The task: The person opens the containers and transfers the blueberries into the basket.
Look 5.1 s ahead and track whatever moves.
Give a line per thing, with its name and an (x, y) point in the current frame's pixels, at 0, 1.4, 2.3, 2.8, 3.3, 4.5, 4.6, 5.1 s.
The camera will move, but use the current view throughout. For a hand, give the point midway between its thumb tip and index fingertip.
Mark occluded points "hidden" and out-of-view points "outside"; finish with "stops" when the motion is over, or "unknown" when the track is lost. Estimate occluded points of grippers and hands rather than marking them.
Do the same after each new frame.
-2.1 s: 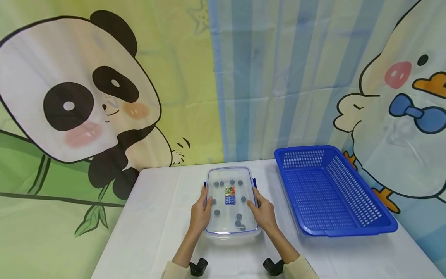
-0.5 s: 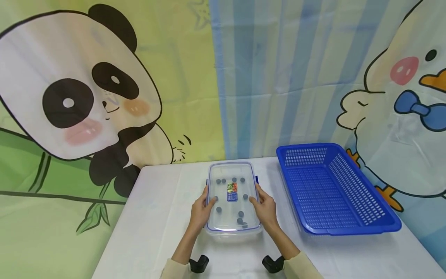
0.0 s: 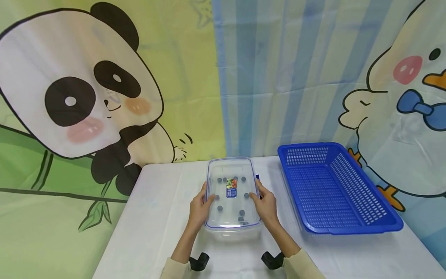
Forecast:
clear plastic lid with blue rim and label: (231, 191) (164, 225) stops
left hand: (207, 188) (142, 222) (142, 224) (149, 222) (203, 197) (210, 198) stops
right hand: (253, 186) (184, 222) (183, 223) (182, 230) (216, 219) (262, 204) (262, 204) (237, 181)

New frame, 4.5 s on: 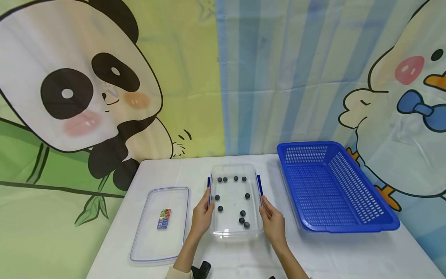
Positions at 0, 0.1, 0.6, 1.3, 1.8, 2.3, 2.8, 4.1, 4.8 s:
blueberry: (220, 208) (220, 208) (220, 208) (220, 208) (220, 208) (221, 211) (221, 212) (218, 200) (307, 169)
right hand: (261, 202) (260, 202) (236, 178) (216, 201) (221, 206) (218, 208) (218, 209) (216, 198) (304, 168)

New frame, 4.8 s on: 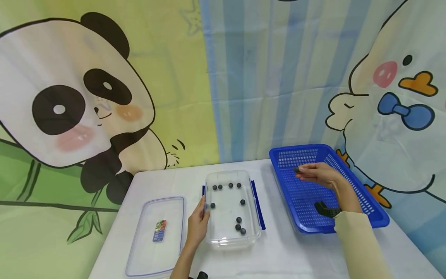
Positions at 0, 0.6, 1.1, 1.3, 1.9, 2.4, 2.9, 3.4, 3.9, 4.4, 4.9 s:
blueberry: (297, 170) (301, 188) (300, 193) (298, 198) stops
right hand: (296, 171) (302, 189) (303, 193) (305, 189) (254, 179) (225, 192) (216, 198) (214, 203) (213, 206) (212, 208) (214, 204)

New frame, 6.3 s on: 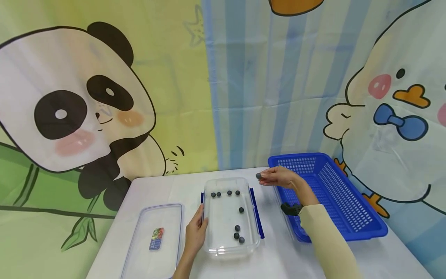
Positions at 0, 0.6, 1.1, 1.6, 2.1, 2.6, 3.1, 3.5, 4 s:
blueberry: (259, 176) (293, 186) (293, 192) (284, 191) stops
right hand: (259, 177) (295, 188) (293, 191) (279, 170) (242, 191) (233, 207) stops

